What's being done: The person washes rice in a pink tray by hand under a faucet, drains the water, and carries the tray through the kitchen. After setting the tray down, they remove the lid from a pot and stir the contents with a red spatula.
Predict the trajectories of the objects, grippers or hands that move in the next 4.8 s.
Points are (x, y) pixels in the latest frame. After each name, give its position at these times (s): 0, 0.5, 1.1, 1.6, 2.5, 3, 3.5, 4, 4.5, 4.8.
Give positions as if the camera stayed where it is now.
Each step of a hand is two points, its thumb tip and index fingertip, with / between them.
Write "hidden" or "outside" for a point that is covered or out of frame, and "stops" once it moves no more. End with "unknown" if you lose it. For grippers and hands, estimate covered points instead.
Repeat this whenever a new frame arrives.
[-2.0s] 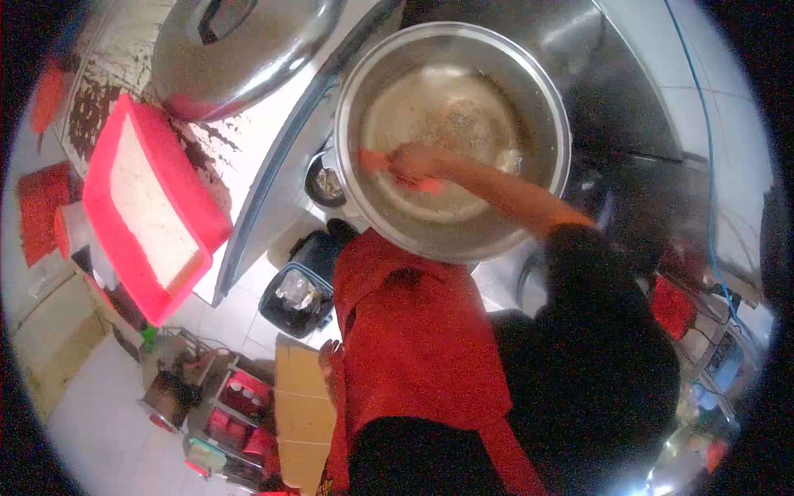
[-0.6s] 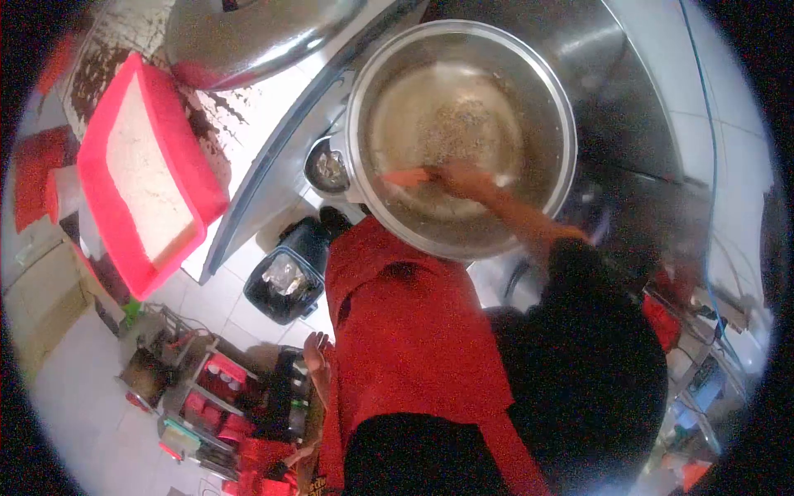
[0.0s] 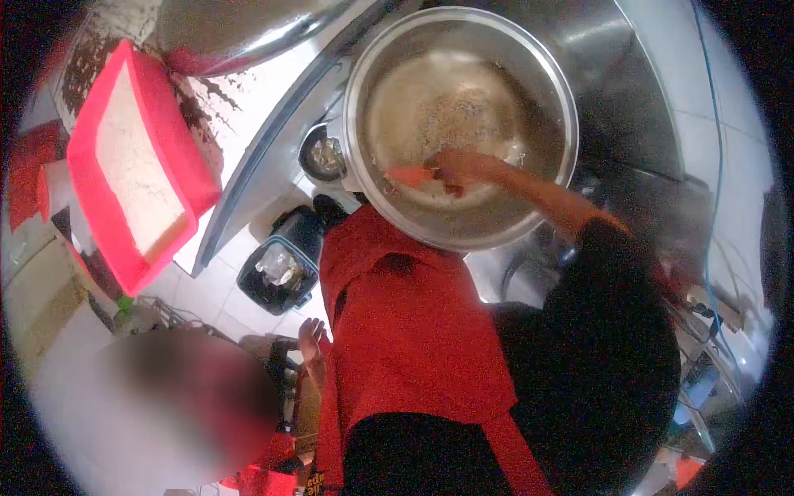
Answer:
red spatula: (424, 176) (422, 169) (412, 141) (459, 130) (462, 118) (484, 105) (502, 112) (497, 109) (439, 104) (449, 156)
right hand: (443, 171)/(430, 166) (407, 176)/(408, 179) (423, 158)/(403, 145) (456, 126)/(446, 124) (465, 122)/(464, 117) (480, 111)/(477, 115) (488, 121)/(493, 120) (488, 105)/(480, 112) (412, 104)/(418, 96) (426, 172)/(418, 149)

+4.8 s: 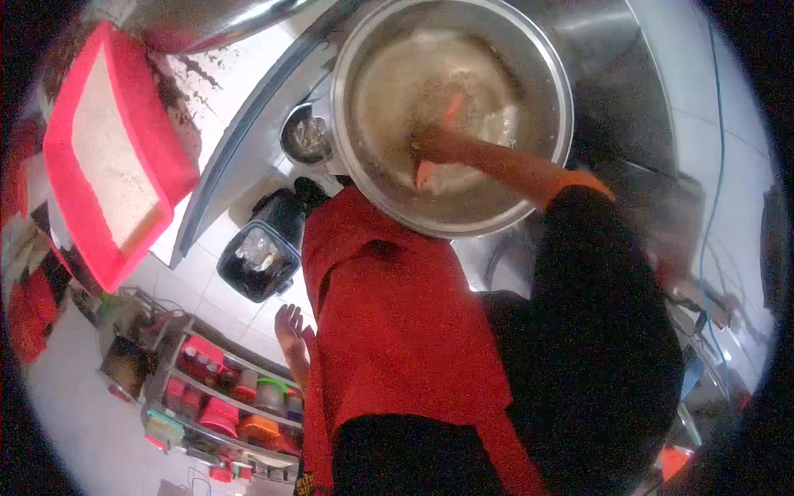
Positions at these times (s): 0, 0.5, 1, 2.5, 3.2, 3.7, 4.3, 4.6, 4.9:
red spatula: (438, 139) (451, 126) (466, 101) (497, 70) (519, 133) (509, 132) (516, 106) (482, 170) (504, 134)
left hand: (278, 311)/(282, 300) (285, 311)/(288, 302) (294, 315)/(296, 306) (294, 318)/(294, 306) (284, 310)/(287, 304) (294, 312)/(296, 304) (300, 307)/(302, 299) (297, 303)/(301, 299) (301, 313)/(295, 302)
right hand: (414, 155)/(406, 132) (431, 137)/(427, 128) (443, 155)/(434, 139) (475, 93)/(475, 76) (494, 141)/(494, 128) (484, 145)/(484, 134) (496, 105)/(498, 100) (492, 128)/(489, 133) (488, 106)/(488, 110)

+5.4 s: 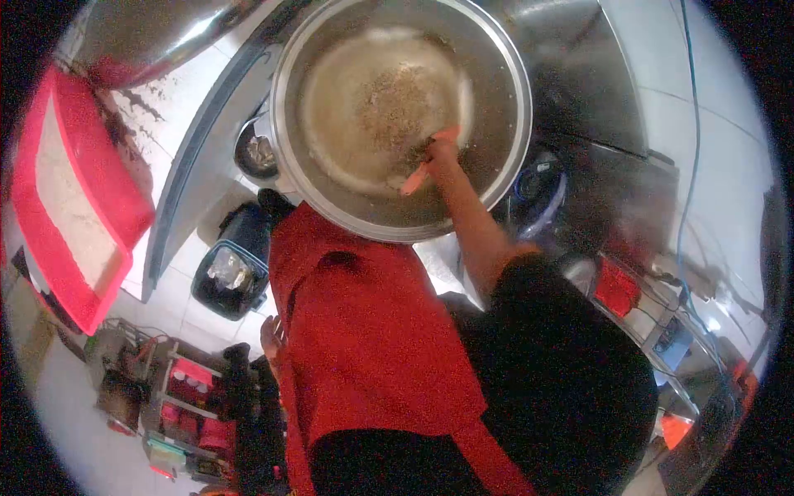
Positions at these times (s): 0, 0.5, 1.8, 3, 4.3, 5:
red spatula: (431, 159) (376, 126) (399, 111) (485, 124) (375, 85) (401, 120)
left hand: (266, 320)/(270, 312) (254, 318)/(257, 309) (275, 330)/(276, 322) (264, 328)/(266, 321) (265, 337)/(267, 327) (260, 326)/(261, 317)
right hand: (442, 125)/(438, 124) (367, 117)/(371, 120) (369, 121)/(370, 109) (450, 136)/(457, 122) (357, 61)/(351, 64) (360, 110)/(368, 94)

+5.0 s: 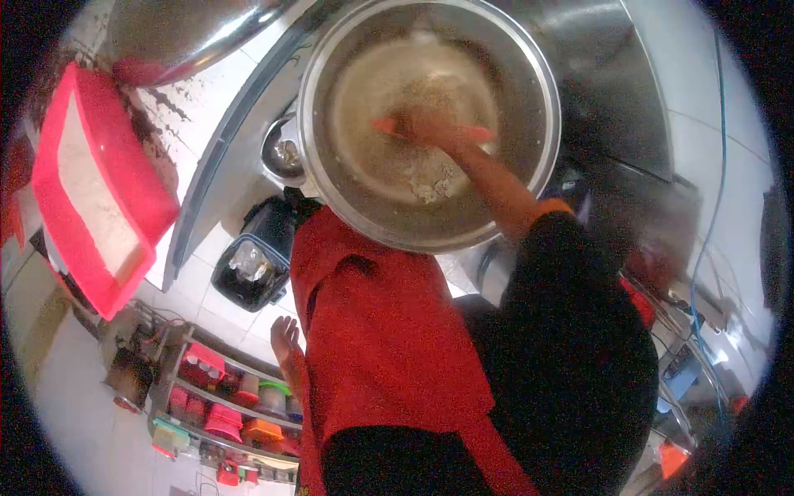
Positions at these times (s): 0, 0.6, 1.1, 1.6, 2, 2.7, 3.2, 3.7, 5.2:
red spatula: (429, 129) (447, 58) (420, 95) (378, 176) (405, 202) (409, 118) (442, 113) (444, 166) (443, 45)
right hand: (389, 117)/(398, 101) (395, 44)/(404, 42) (374, 116)/(382, 100) (344, 171)/(352, 174) (359, 194)/(362, 189) (371, 151)/(372, 122) (400, 131)/(405, 121) (408, 160)/(402, 145) (446, 23)/(432, 25)

